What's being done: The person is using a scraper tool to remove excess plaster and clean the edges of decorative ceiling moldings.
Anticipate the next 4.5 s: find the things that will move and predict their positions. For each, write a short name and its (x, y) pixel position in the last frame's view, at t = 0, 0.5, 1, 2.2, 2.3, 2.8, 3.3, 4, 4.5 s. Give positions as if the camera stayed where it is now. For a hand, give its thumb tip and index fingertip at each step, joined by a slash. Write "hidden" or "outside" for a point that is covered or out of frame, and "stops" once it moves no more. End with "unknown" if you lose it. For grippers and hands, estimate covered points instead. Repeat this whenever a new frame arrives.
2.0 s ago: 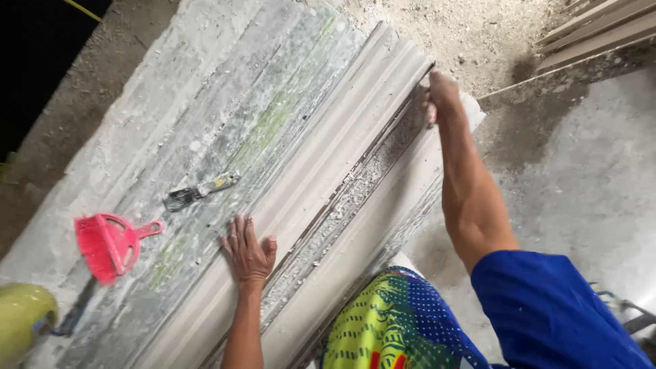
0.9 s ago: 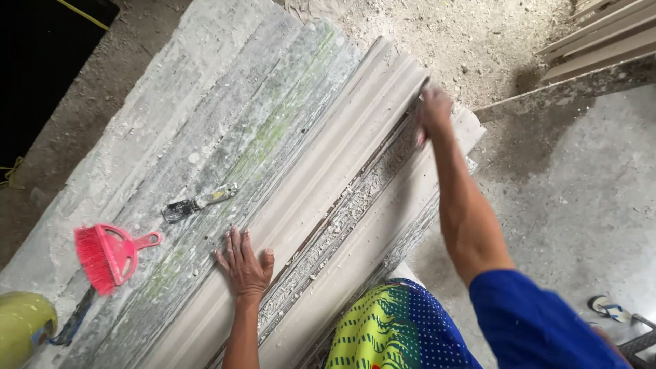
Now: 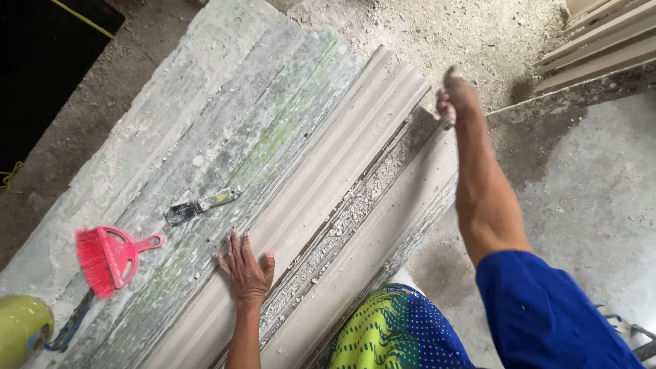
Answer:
red-handled metal scraper: (449, 97) (428, 126) (453, 131) (454, 118) (450, 118) (364, 231) (299, 279) (488, 77) (305, 259)
left hand: (269, 252)/(245, 234) (271, 249)/(247, 234) (271, 251)/(248, 236) (273, 250)/(248, 234) (272, 249)/(247, 233) (253, 255)/(244, 248) outside (307, 368)/(299, 368) outside
right hand: (451, 76)/(442, 82) (430, 110)/(420, 110) (432, 123)/(450, 113) (438, 121)/(450, 123) (434, 117)/(443, 122) (361, 240)/(358, 225) (283, 290)/(280, 286) (458, 81)/(466, 85) (294, 271)/(292, 266)

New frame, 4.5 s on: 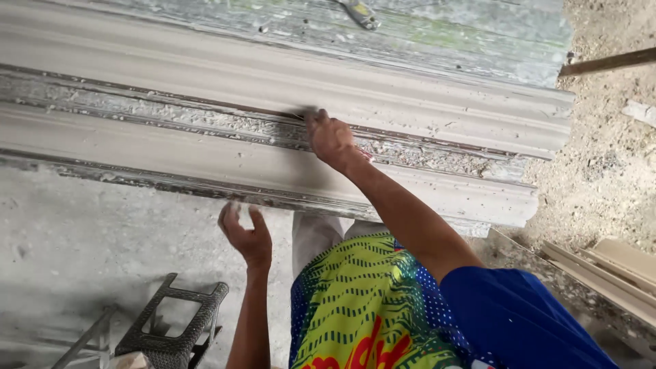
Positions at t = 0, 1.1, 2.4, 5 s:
red-handled metal scraper: (333, 135) (526, 172) (310, 119) outside
left hand: (254, 208)/(238, 205) (279, 234)/(265, 227) (221, 288)/(208, 287) (32, 280)/(24, 293)
right hand: (317, 131)/(317, 127) (514, 163)/(507, 150) (298, 128)/(298, 117) outside

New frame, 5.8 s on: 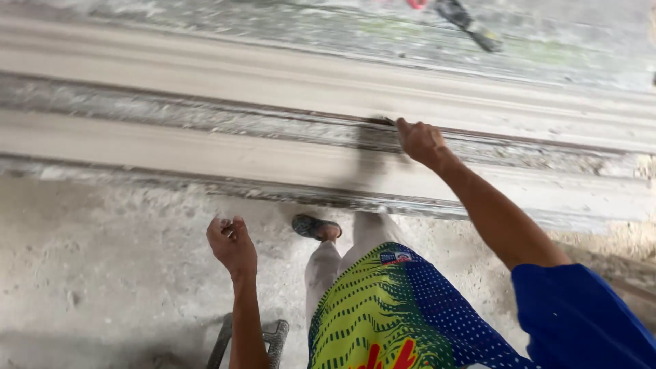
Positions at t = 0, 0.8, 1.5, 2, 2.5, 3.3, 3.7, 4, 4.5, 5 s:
red-handled metal scraper: (405, 129) outside (419, 319) (479, 311) (455, 305) outside outside outside outside outside
left hand: (243, 218)/(227, 217) (492, 154)/(479, 164) (555, 181)/(533, 178) (511, 148)/(504, 143) (548, 146)/(550, 136) outside outside outside/(653, 97) outside (560, 88)/(560, 66)
right hand: (407, 134)/(406, 128) outside (413, 313)/(404, 314) (474, 311)/(470, 305) (456, 304)/(451, 307) outside outside outside outside outside

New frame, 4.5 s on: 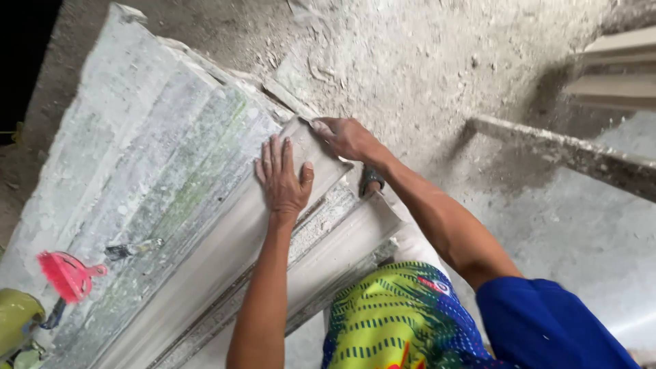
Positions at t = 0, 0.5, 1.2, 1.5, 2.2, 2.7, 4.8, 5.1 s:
red-handled metal scraper: (320, 127) (327, 203) (316, 149) (307, 148) (285, 182) (310, 128) (424, 54) (443, 63)
left hand: (309, 162)/(288, 138) (213, 247)/(190, 245) (194, 275)/(172, 271) (191, 275)/(171, 267) (212, 264)/(195, 246) stops
right hand: (316, 126)/(314, 124) (292, 171)/(299, 153) (285, 150)/(298, 151) (294, 160)/(294, 146) (272, 156)/(278, 158) (292, 109)/(304, 111) (409, 66)/(419, 56) (406, 35)/(422, 16)

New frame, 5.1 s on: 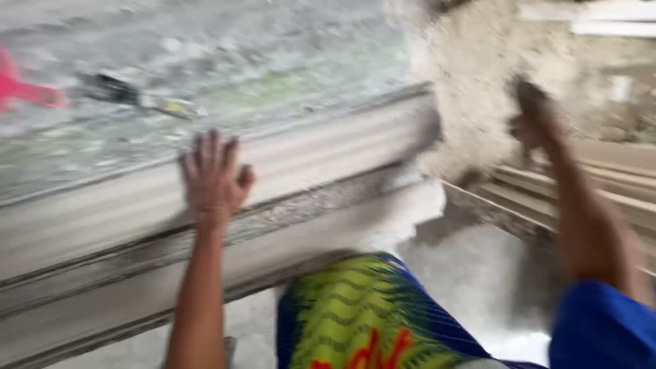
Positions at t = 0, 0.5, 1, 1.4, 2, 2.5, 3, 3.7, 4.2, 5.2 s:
red-handled metal scraper: (525, 118) (306, 126) (364, 118) (380, 105) (415, 96) (379, 124) (460, 93) (465, 107) (555, 98) (426, 96)
right hand: (523, 85)/(526, 83) (335, 102)/(330, 108) (354, 107)/(374, 103) (390, 81)/(390, 87) (427, 70)/(428, 76) (365, 125)/(365, 121) (451, 108)/(452, 105) (441, 97)/(454, 98) (537, 97)/(547, 108) (418, 109)/(403, 99)

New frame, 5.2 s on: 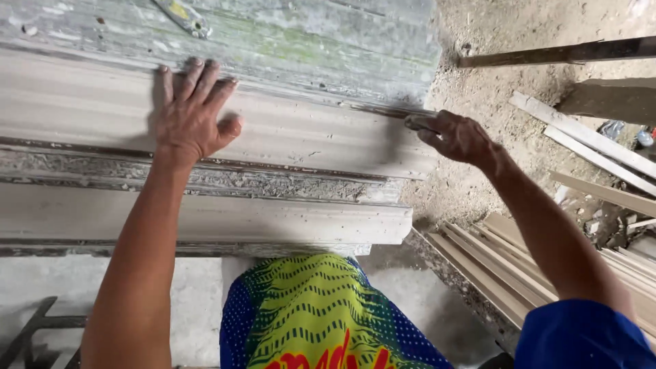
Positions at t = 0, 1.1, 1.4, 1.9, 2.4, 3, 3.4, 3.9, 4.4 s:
red-handled metal scraper: (436, 127) (388, 119) (280, 101) (430, 125) (384, 110) (367, 115) (226, 81) (383, 111) (297, 97)
left hand: (242, 119)/(232, 79) (234, 121)/(215, 69) (232, 116)/(205, 68) (225, 117)/(200, 67) (227, 108)/(200, 68) (209, 101)/(183, 66) (192, 102)/(164, 68) (188, 97)/(159, 66) (176, 100)/(146, 69)
right hand: (424, 136)/(413, 122) (369, 130)/(359, 111) (272, 113)/(265, 96) (428, 123)/(420, 113) (384, 109)/(392, 98) (344, 107)/(356, 99) (213, 71)/(230, 67) (376, 105)/(387, 108) (281, 89)/(288, 89)

